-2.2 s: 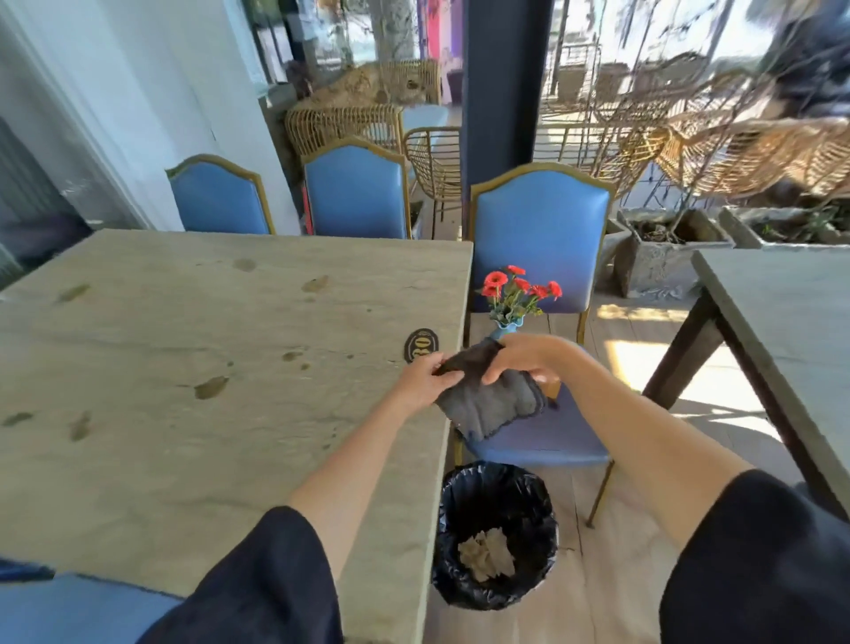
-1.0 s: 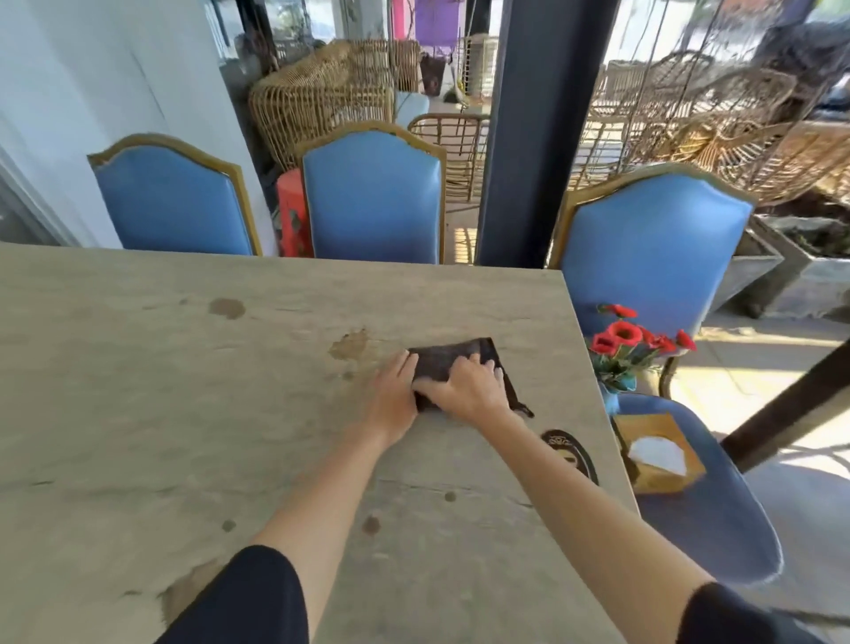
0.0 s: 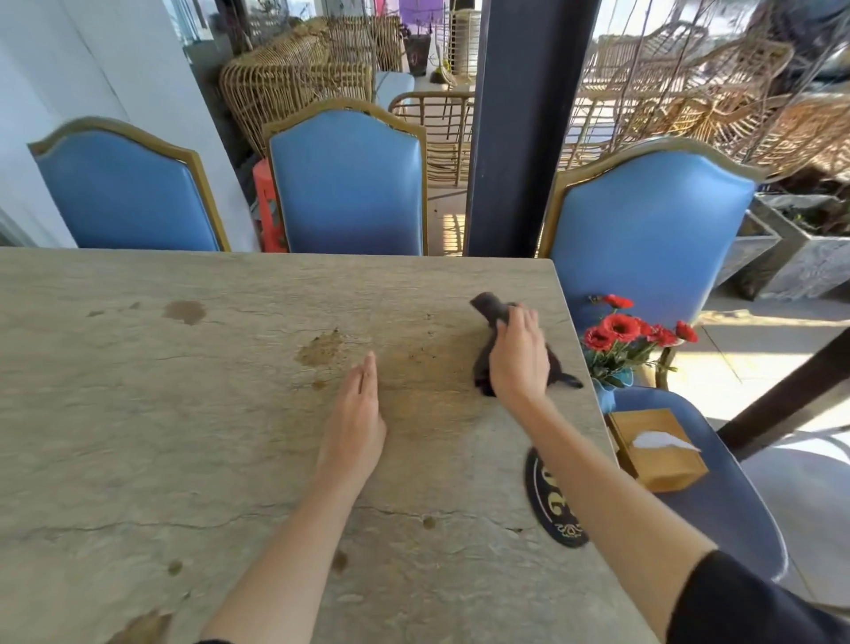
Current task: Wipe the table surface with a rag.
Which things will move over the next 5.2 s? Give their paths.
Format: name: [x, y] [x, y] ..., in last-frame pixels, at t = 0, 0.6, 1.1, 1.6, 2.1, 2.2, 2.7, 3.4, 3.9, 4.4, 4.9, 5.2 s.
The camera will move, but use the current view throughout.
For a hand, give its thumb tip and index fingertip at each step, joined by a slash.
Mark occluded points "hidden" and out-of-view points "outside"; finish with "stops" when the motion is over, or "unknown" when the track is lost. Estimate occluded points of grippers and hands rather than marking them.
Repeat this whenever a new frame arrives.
dark gray rag: [511, 348] [435, 348] [418, 409] [515, 330] [454, 363] [471, 343] [399, 403] [491, 335] [439, 417] [370, 537] [343, 563] [404, 380]
left hand: [363, 401]/[361, 346] [366, 402]/[357, 343] [358, 396]/[347, 341] [363, 398]/[360, 346] [342, 413]/[343, 364] [338, 418]/[342, 366] [327, 413]/[326, 369] [336, 416]/[351, 389] [303, 442]/[322, 403] [294, 443]/[309, 407] [267, 468]/[285, 427] [263, 416]/[264, 377]
right hand: [502, 321]/[504, 315] [422, 319]/[419, 315] [402, 404]/[386, 379] [504, 321]/[506, 305] [456, 349]/[435, 335] [466, 322]/[463, 305] [399, 388]/[374, 371] [485, 322]/[462, 309] [446, 400]/[418, 379] [359, 533]/[327, 511] [342, 555]/[299, 530] [402, 363]/[382, 347]

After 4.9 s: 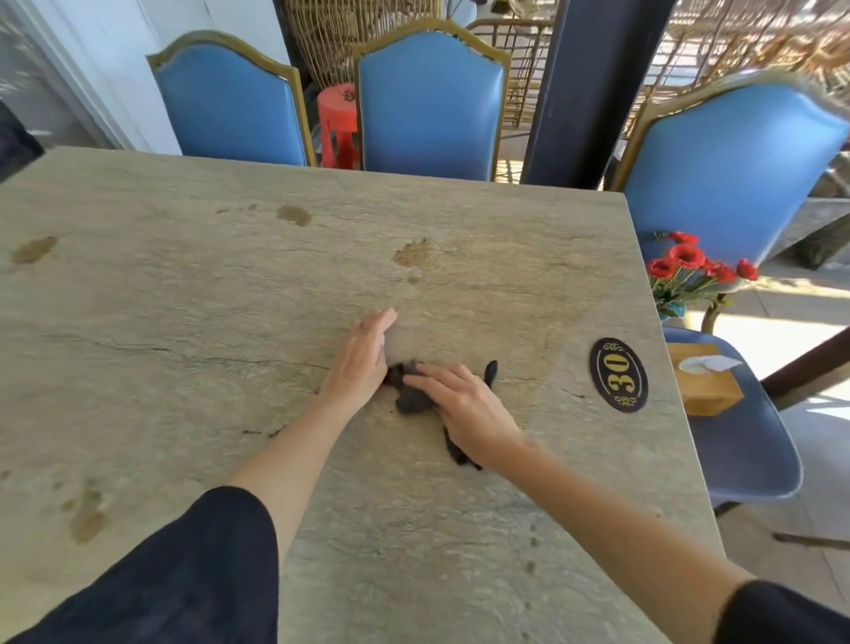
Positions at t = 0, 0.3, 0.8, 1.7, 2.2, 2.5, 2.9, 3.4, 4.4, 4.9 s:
dark gray rag: [442, 402] [489, 280] [411, 279] [412, 366] [483, 484] [534, 384] [646, 576] [614, 505] [533, 315] [562, 398]
left hand: [378, 335]/[392, 306] [372, 298]/[372, 267] [371, 308]/[362, 264] [360, 389]/[349, 348] [404, 488]/[381, 445] [443, 514]/[412, 475] [466, 521]/[423, 484] [506, 530]/[460, 497] [502, 529]/[458, 493] [500, 466]/[456, 438]
right hand: [441, 398]/[410, 375] [489, 266]/[472, 251] [409, 274]/[384, 264] [405, 365]/[374, 355] [473, 492]/[437, 492] [520, 382]/[495, 372] [649, 570]/[625, 608] [622, 531]/[591, 546] [537, 297]/[505, 290] [554, 370]/[530, 374]

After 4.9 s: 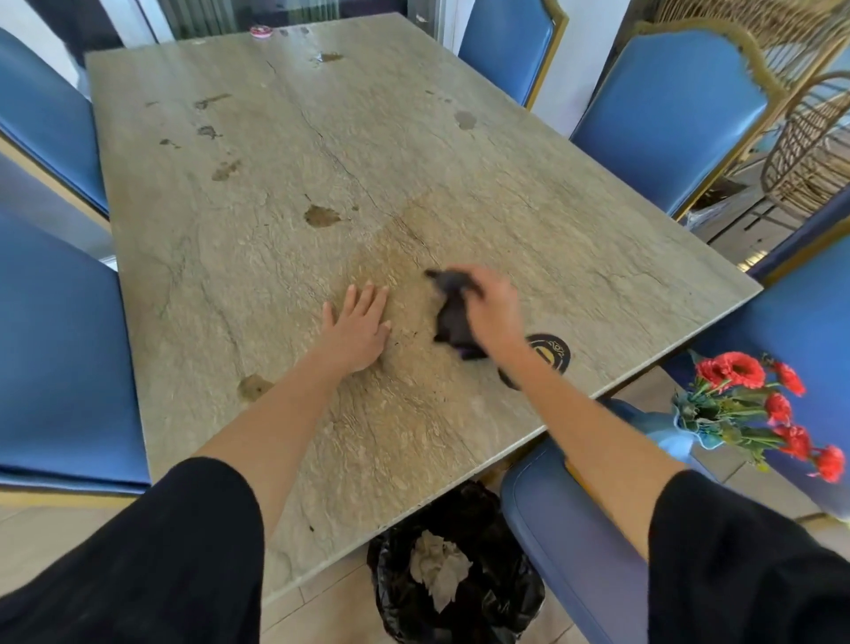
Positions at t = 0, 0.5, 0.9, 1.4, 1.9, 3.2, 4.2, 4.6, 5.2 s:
dark gray rag: [460, 313] [400, 352] [389, 300] [342, 346] [260, 453] [370, 454] [346, 529] [290, 587] [387, 238]
left hand: [386, 317]/[383, 282] [351, 311]/[369, 281] [297, 310]/[319, 279] [248, 315]/[270, 282] [199, 336]/[232, 300] [271, 387]/[275, 338] [323, 401]/[346, 352] [274, 395]/[316, 368] [302, 212]/[324, 181]
right hand: [471, 289]/[451, 274] [397, 341]/[388, 311] [371, 286]/[376, 266] [325, 327]/[349, 301] [255, 432]/[226, 386] [319, 456]/[329, 422] [338, 534]/[327, 502] [282, 594]/[267, 562] [374, 214]/[393, 216]

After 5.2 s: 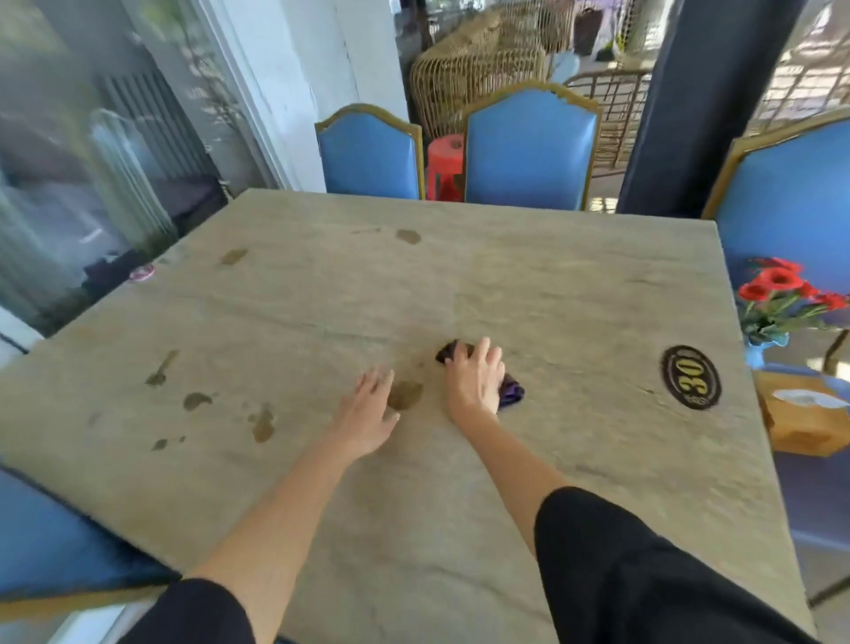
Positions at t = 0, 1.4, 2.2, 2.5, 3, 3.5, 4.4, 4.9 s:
dark gray rag: [479, 372] [461, 240] [368, 234] [375, 246] [338, 239] [339, 279] [290, 368] [274, 311]
left hand: [394, 408]/[386, 365] [358, 275]/[365, 255] [303, 268]/[313, 253] [298, 284]/[306, 273] [301, 279]/[308, 267] [289, 276]/[306, 263] [272, 311]/[291, 296] [265, 305]/[280, 297]
right hand: [454, 360]/[464, 350] [443, 229]/[455, 219] [350, 225]/[356, 214] [363, 240]/[364, 227] [326, 237]/[323, 226] [325, 276]/[325, 260] [286, 355]/[290, 336] [286, 292]/[291, 280]

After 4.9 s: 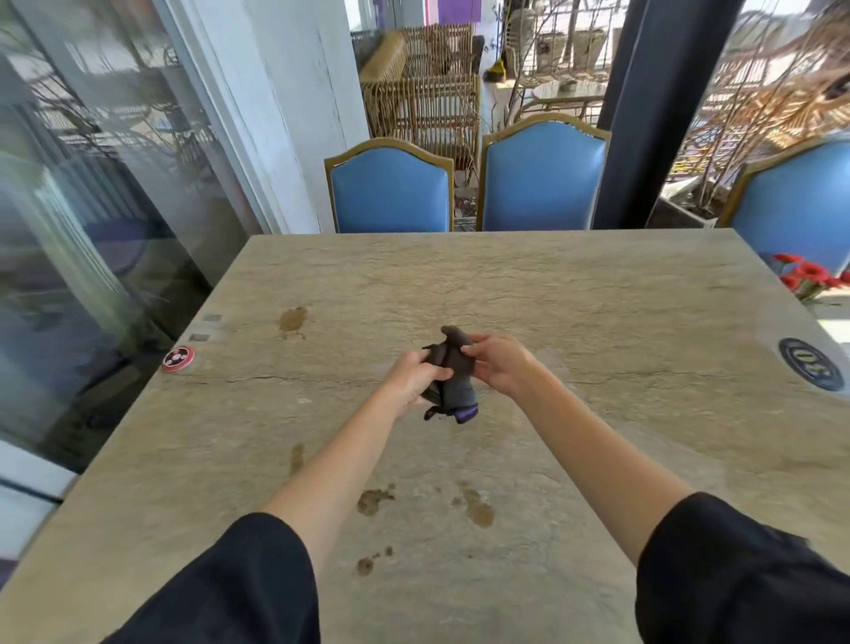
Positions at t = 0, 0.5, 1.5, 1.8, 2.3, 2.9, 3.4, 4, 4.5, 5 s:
dark gray rag: [453, 377] [440, 355] [420, 330] [427, 354] [494, 303] [503, 319] [462, 270] [406, 265] [365, 281] [293, 335]
left hand: [451, 374]/[451, 360] [437, 334]/[450, 325] [364, 297]/[369, 286] [421, 345]/[433, 332] [420, 353]/[432, 333] [435, 321]/[428, 301] [428, 318]/[425, 301] [364, 332]/[372, 313] [277, 355]/[270, 339] [251, 360]/[246, 345]
right hand: [464, 355]/[457, 340] [472, 306]/[441, 331] [475, 319]/[471, 320] [432, 323]/[429, 332] [494, 277]/[493, 280] [470, 311]/[493, 295] [440, 270]/[442, 254] [378, 268]/[383, 255] [336, 292]/[334, 274] [276, 353]/[256, 343]

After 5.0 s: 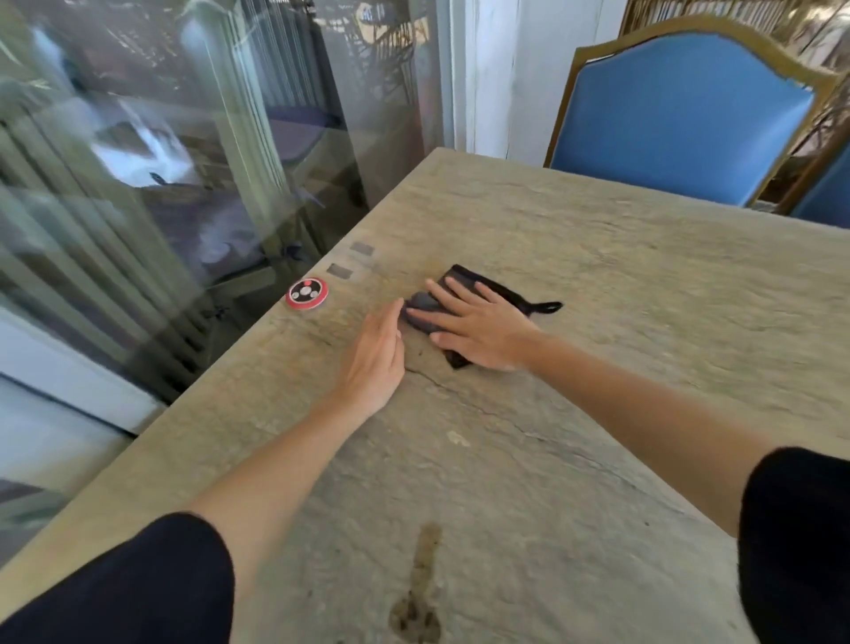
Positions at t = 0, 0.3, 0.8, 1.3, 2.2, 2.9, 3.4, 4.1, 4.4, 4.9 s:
dark gray rag: [465, 312] [488, 296] [451, 382] [401, 523] outside outside outside [558, 534] [637, 429] [607, 599]
left hand: [397, 331]/[395, 302] [356, 382]/[366, 345] [322, 443]/[330, 404] [247, 525]/[252, 472] [294, 631]/[279, 573] outside/[322, 636] outside/[281, 627] [471, 625]/[451, 549] [474, 631]/[454, 551] outside/[439, 591]
right hand: [434, 332]/[409, 306] [446, 305]/[434, 277] [406, 397]/[388, 362] [355, 549]/[322, 505] outside outside outside [489, 535]/[497, 464] [582, 417]/[605, 374] [533, 616]/[521, 530]

